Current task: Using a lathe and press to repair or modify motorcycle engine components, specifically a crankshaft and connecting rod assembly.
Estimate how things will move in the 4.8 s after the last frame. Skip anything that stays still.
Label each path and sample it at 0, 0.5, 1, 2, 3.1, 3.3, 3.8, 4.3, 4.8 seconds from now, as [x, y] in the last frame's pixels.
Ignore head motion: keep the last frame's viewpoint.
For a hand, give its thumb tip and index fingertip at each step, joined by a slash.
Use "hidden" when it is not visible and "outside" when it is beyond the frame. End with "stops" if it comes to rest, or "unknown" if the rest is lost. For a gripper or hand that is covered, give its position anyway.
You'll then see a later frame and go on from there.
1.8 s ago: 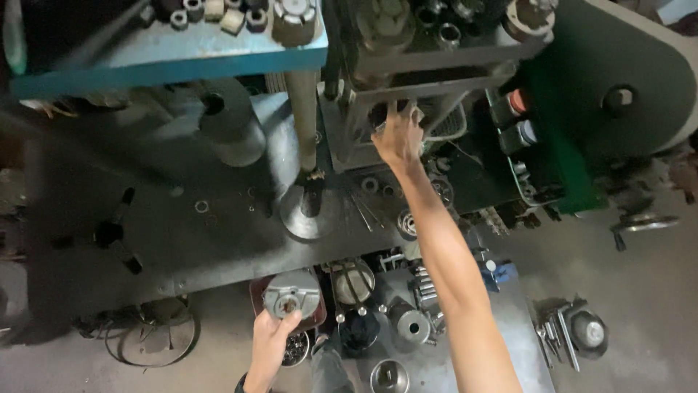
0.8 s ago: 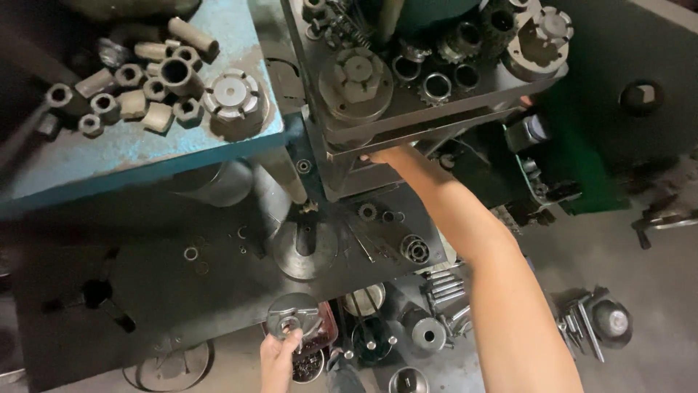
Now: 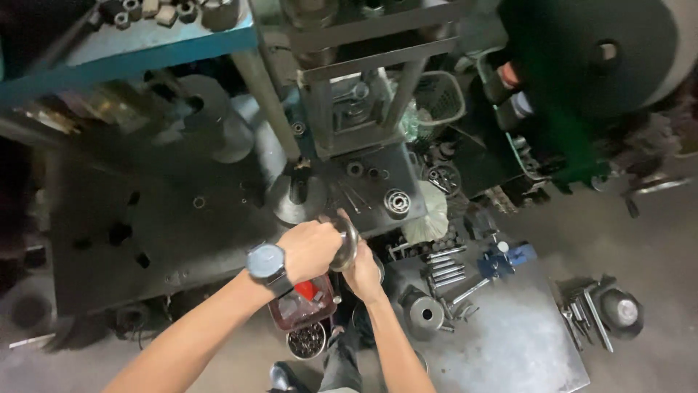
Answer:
crankshaft half, round web with shaft: [342, 240] [378, 162] hidden hidden hidden [337, 87] hidden hidden hidden
left hand: [321, 254]/[324, 251] [296, 27]/outside [291, 30]/outside [276, 5]/outside [270, 20]/outside [289, 106]/[289, 84] [292, 296]/[288, 291] [295, 261]/[285, 255] [370, 300]/[351, 273]
right hand: [361, 245]/[343, 219] [393, 159]/[375, 149] [383, 78]/[374, 71] [380, 63]/[367, 48] [355, 115]/[347, 92] [364, 203]/[362, 194] [368, 267]/[364, 261] stops

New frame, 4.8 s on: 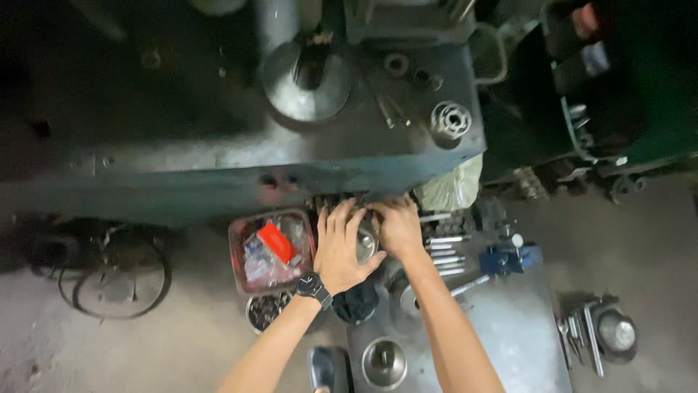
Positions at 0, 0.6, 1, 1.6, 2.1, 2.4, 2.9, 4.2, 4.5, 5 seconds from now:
press control lever with metal tip: [389, 218] [381, 200] [381, 199] [382, 196] stops
right hand: [373, 216]/[370, 206] [372, 202]/[372, 190] [372, 199]/[375, 189] [372, 195]/[377, 189] [372, 188]/[373, 171] [373, 188]/[374, 170] [371, 187]/[373, 170] [370, 183]/[380, 187] [370, 185]/[380, 190] [370, 186]/[382, 194]

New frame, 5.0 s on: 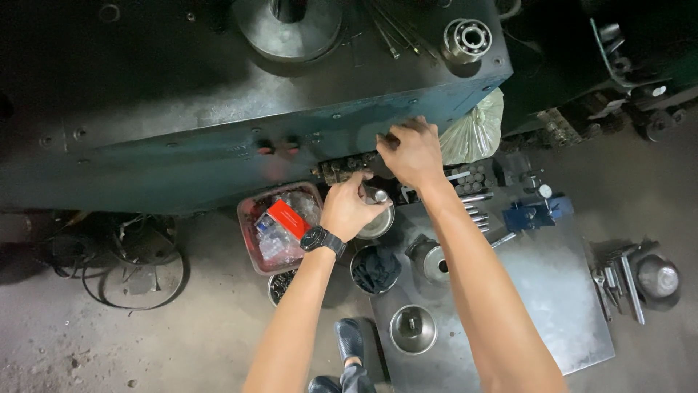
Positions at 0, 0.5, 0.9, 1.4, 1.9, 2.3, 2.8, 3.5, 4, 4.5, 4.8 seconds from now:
press control lever with metal tip: [394, 142] [394, 138] [393, 134] [406, 197] [405, 200] [398, 203] [399, 205] [400, 202] [401, 203] [404, 201] [405, 199]
left hand: [389, 206]/[371, 176] [388, 205]/[370, 174] [389, 205]/[371, 173] [380, 208]/[368, 169] [371, 204]/[367, 172] [372, 201]/[366, 176] [370, 204]/[367, 181] [370, 204]/[367, 178] [372, 202]/[366, 179] [306, 192]/[325, 187] [244, 176]/[284, 171]
right hand: [380, 138]/[394, 147] [377, 137]/[390, 135] [377, 132]/[390, 132] [388, 217]/[405, 186] [392, 223]/[389, 206] [388, 231]/[378, 218] [388, 230]/[382, 213] [389, 226]/[384, 214] stops

